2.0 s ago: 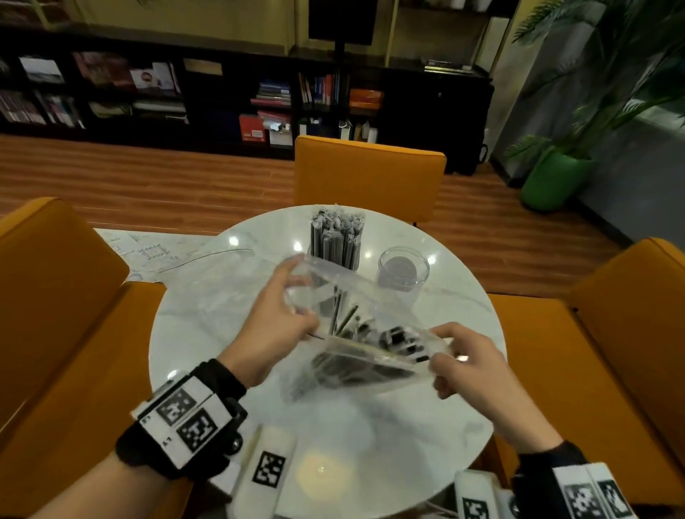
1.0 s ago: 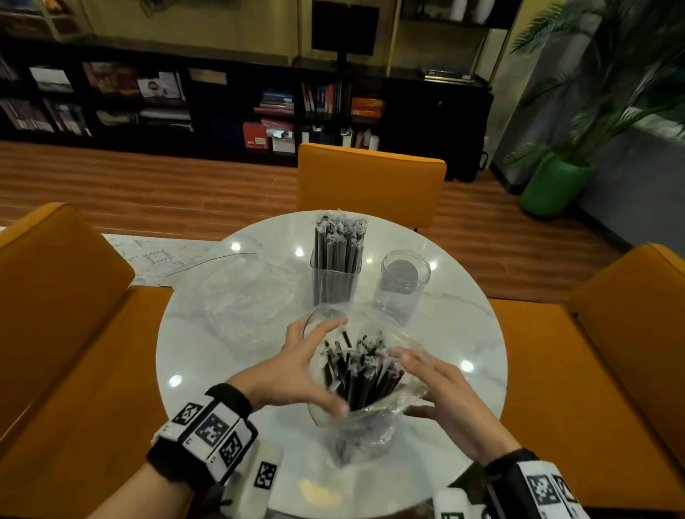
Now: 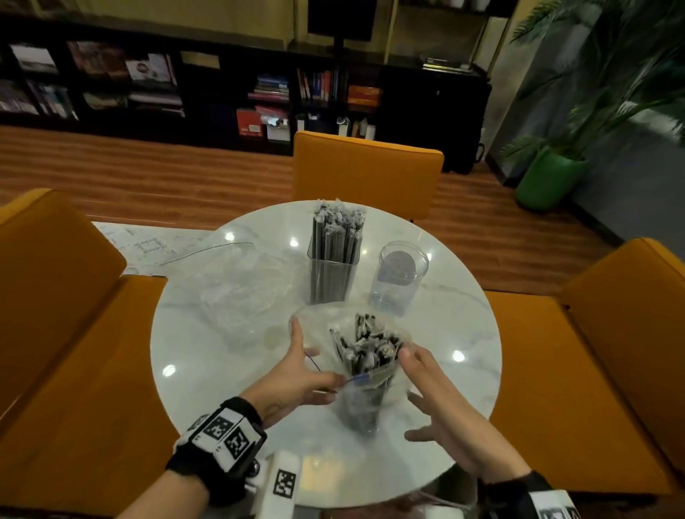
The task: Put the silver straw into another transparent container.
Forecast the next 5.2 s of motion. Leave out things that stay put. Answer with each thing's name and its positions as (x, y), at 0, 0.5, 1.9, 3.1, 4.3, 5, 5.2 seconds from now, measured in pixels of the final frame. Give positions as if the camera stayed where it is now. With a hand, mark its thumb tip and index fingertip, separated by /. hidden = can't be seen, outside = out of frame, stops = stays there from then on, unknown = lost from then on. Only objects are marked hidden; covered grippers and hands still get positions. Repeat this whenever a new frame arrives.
clear zip plastic bag: (356, 364) (368, 362) (322, 354) (391, 303) (380, 303) (379, 307) (372, 319)
bunch of wrapped silver straws: hidden hidden hidden (473, 231) (449, 218) (438, 224) (438, 224)
bunch of wrapped silver straws: (366, 364) (355, 372) (321, 333) (376, 282) (363, 296) stops
left hand: (346, 392)/(305, 312) (349, 319)/(356, 308) (335, 370)/(319, 330) (394, 302)/(365, 258) (375, 315)/(344, 277) (375, 315)/(352, 273) (374, 329)/(358, 282)
right hand: (402, 349)/(396, 334) (419, 346)/(396, 337) (327, 343)/(344, 309) (448, 202)/(451, 204) (450, 192)/(454, 185) (410, 262)/(406, 236) (367, 309)/(371, 275)

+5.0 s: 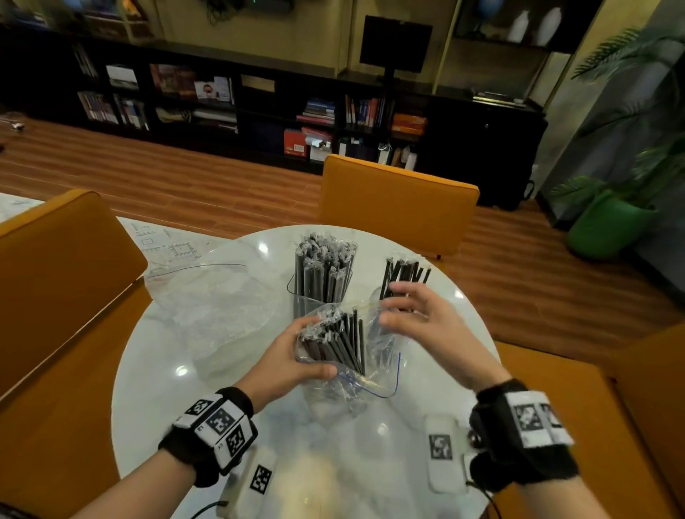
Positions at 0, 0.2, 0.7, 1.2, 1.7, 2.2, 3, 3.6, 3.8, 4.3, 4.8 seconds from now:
clear zip plastic bag: (348, 362) (337, 374) (342, 370) (346, 366) (339, 363) (344, 358) (347, 362) (343, 365) (341, 368) (344, 368) (229, 302)
bunch of wrapped silver straws: hidden hidden (385, 331) (460, 225) (406, 287) (404, 279) hidden hidden hidden hidden hidden
bunch of wrapped silver straws: (334, 345) (332, 349) (322, 352) (322, 355) (314, 355) (323, 344) (399, 319) (412, 276) (407, 287) (393, 300) (393, 300)
left hand: (340, 372)/(326, 316) (336, 388)/(332, 327) (332, 379)/(322, 321) (326, 380)/(315, 323) (322, 386)/(311, 328) (329, 375)/(317, 316) (330, 395)/(326, 329) (325, 399)/(315, 335) (323, 401)/(313, 338) (320, 398)/(314, 333) (160, 278)/(180, 285)
right hand: (378, 319)/(386, 285) (328, 363)/(345, 322) (386, 294)/(380, 307) (492, 146)/(486, 148) (400, 260)/(409, 255) (406, 286)/(398, 278) (398, 283)/(396, 287) (398, 250)/(401, 253) (400, 244)/(417, 233) (365, 275)/(361, 264) (419, 272)/(405, 266)

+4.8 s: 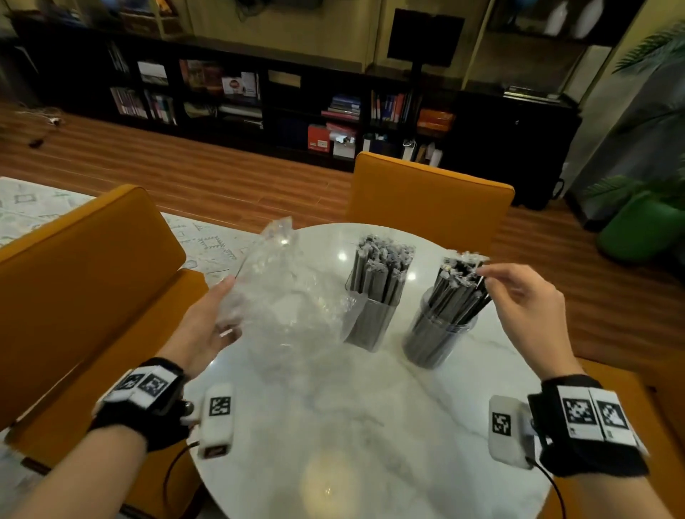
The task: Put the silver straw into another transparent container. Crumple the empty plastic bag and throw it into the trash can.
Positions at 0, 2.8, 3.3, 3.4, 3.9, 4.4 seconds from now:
clear zip plastic bag: (291, 300) (318, 360) (318, 360) (318, 360) (279, 341) (214, 311)

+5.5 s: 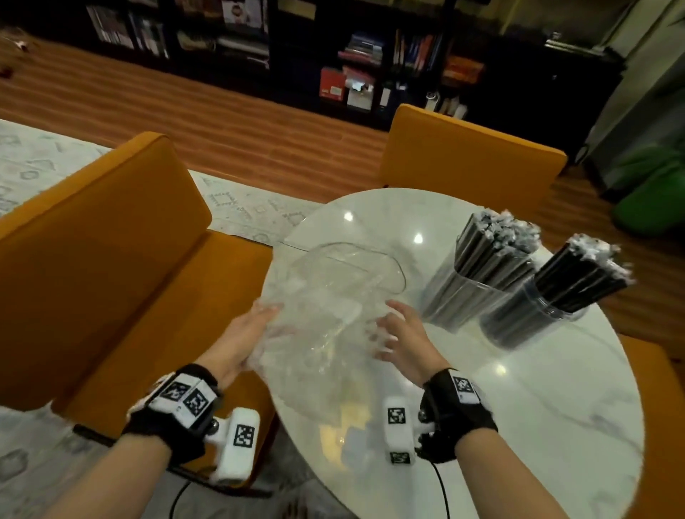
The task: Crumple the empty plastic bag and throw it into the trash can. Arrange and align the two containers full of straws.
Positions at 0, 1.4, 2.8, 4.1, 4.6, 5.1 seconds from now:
clear zip plastic bag: (326, 337) (362, 321) hidden (524, 506) hidden hidden
clear zip plastic bag: (316, 310) (356, 332) hidden (524, 506) hidden hidden
left hand: (286, 299)/(292, 301) (348, 356)/(349, 337) unknown
right hand: (377, 315)/(380, 307) (386, 308)/(391, 291) unknown

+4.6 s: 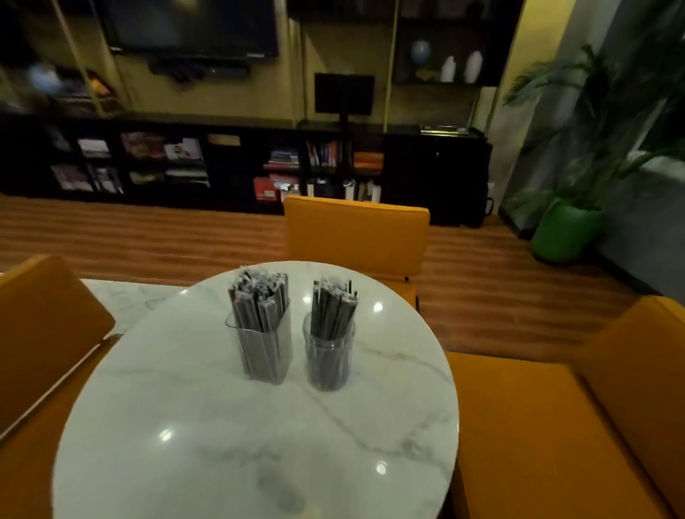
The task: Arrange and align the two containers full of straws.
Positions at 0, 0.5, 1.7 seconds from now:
bunch of wrapped silver straws: (332, 326) (332, 326) (324, 278)
round transparent container: (329, 355) (329, 355) (318, 305)
square transparent container of straws: (262, 336) (262, 336) (277, 296)

